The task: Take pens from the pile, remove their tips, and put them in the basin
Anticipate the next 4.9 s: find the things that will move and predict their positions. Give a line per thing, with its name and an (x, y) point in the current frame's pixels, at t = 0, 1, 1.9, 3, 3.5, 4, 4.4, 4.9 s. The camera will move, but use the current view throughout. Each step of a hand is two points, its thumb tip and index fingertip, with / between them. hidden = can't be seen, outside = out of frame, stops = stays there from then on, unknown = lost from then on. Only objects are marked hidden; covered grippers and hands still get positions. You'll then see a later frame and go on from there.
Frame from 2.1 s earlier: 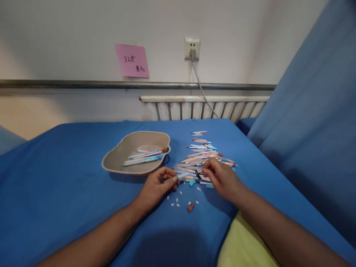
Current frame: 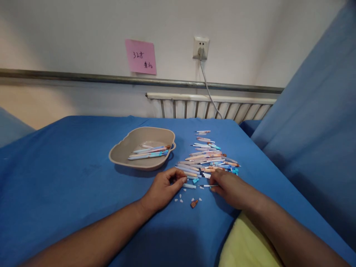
thin white pen refill: (209, 185) (208, 183) (199, 177) (194, 183) (194, 182) (194, 181) (194, 180) (200, 180)
left hand: (186, 179)/(186, 181) (188, 181)/(187, 183) (186, 181)/(186, 183) (187, 186)/(187, 187) (188, 187)/(187, 188) (190, 191)/(189, 185) (185, 190)/(188, 185) (183, 190)/(185, 188)
right hand: (214, 189)/(212, 187) (212, 187)/(214, 185) (205, 179)/(202, 181) (201, 184)/(197, 187) (199, 193)/(185, 184) (198, 195)/(188, 191) (207, 185)/(194, 179) (209, 182)/(198, 180)

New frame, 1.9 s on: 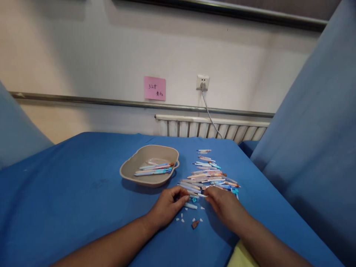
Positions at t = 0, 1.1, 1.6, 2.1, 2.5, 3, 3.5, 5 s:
light blue pen barrel: (190, 205) (191, 208) (193, 209) (194, 209) (192, 204) (189, 207) (189, 198) (189, 196)
left hand: (190, 198)/(190, 200) (190, 203)/(190, 204) (192, 204)/(191, 205) (194, 207)/(193, 203) (189, 207)/(192, 202) (187, 208)/(189, 206) (186, 200)/(187, 200) (186, 198)/(187, 198)
right hand: (208, 197)/(205, 199) (204, 202)/(200, 205) (202, 210)/(189, 201) (201, 213)/(192, 208) (209, 202)/(197, 196) (211, 200)/(201, 197) (212, 202)/(201, 200) (214, 201)/(203, 199)

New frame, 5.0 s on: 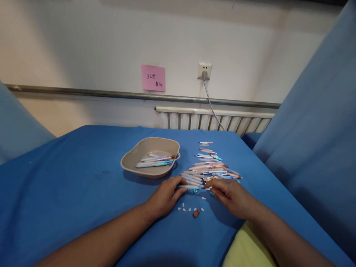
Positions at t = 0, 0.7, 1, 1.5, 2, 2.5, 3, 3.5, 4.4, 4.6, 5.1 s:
light blue pen barrel: (189, 187) (190, 192) (193, 196) (195, 198) hidden hidden hidden hidden hidden (194, 194) (191, 192)
thin white pen refill: (208, 188) (203, 194) (204, 198) hidden hidden hidden hidden hidden hidden (196, 192) (196, 199)
left hand: (187, 189)/(187, 189) (188, 195)/(190, 195) (189, 197)/(191, 197) (194, 199)/(196, 200) (204, 206)/(204, 214) (209, 217)/(220, 218) (209, 221)/(220, 216) (201, 232)/(216, 220) (204, 198)/(204, 209) (199, 194)/(197, 204) (198, 201)/(199, 208)
right hand: (214, 191)/(204, 190) (211, 196)/(201, 195) (211, 197)/(206, 200) (209, 195)/(205, 195) (198, 203)/(195, 193) (194, 211)/(189, 196) (194, 219)/(187, 199) (192, 235)/(182, 206) (202, 194)/(199, 194) (201, 191)/(201, 194) (198, 195)/(203, 201)

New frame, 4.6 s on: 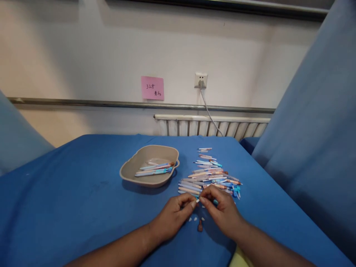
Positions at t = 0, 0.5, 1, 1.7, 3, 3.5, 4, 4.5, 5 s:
light blue pen barrel: (195, 203) (192, 201) (189, 199) (185, 195) (195, 209) stops
thin white pen refill: (197, 201) (197, 209) (193, 196) (189, 189) (200, 205) stops
left hand: (200, 203)/(198, 214) (199, 211)/(201, 219) (194, 198)/(194, 206) (190, 190)/(191, 195) (201, 208)/(201, 215) stops
right hand: (202, 200)/(202, 203) (199, 204)/(204, 211) (205, 199)/(207, 204) (208, 219)/(205, 222) (204, 203)/(207, 204) (204, 200)/(208, 203) (206, 197)/(204, 195) (202, 203)/(200, 201) (203, 202)/(205, 206)

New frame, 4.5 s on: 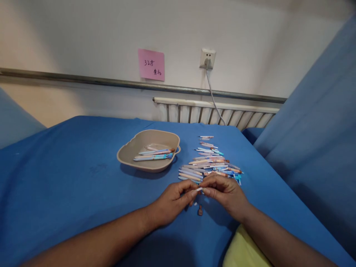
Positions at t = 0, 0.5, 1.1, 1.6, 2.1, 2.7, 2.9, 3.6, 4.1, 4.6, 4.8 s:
light blue pen barrel: (194, 192) (194, 193) (180, 193) (178, 189) (177, 183) (188, 184) (192, 190) (193, 195) (186, 186) (186, 182) (191, 180)
thin white pen refill: (199, 190) (199, 191) (190, 174) (186, 170) (183, 166) (193, 178) (198, 186) hidden hidden hidden hidden
turquoise pen top: hidden hidden hidden hidden (219, 189) (215, 175) (212, 178) (209, 188) (210, 185) (207, 186) (211, 183)
left hand: (200, 192)/(199, 200) (200, 194)/(201, 201) (191, 176)/(192, 181) (189, 173)/(188, 176) (185, 170)/(185, 173) (195, 181)/(193, 187) (199, 188)/(198, 194) (200, 198)/(202, 193) (193, 188)/(188, 190) (194, 188)/(192, 179) (190, 174)/(189, 180)
right hand: (204, 190)/(201, 188) (204, 189)/(206, 192) (207, 200)/(205, 204) (209, 188)/(211, 193) (221, 177)/(223, 182) (212, 180)/(215, 180) (210, 178)/(212, 179) (204, 191)/(205, 191) (205, 187)/(207, 188) (206, 186)/(206, 192) (207, 185)/(207, 191)

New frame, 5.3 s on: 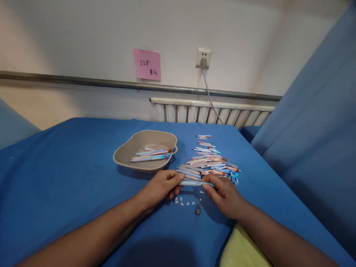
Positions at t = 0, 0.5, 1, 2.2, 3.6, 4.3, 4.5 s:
light blue pen barrel: (187, 183) (188, 184) (189, 181) (193, 187) (169, 171) (175, 175) (176, 174)
turquoise pen top: (206, 184) (206, 186) (208, 184) (210, 179) (176, 159) (181, 163) (181, 163)
left hand: (187, 174)/(182, 185) (187, 174)/(179, 186) (189, 177)/(187, 183) (194, 193)/(194, 193) (173, 166)/(179, 169) (178, 168)/(182, 175) (179, 168)/(183, 175)
right hand: (204, 185)/(203, 189) (201, 189)/(198, 186) (203, 184)/(200, 186) (201, 185)/(201, 183) (205, 188)/(203, 191) (209, 194)/(206, 197) (210, 191)/(207, 193)

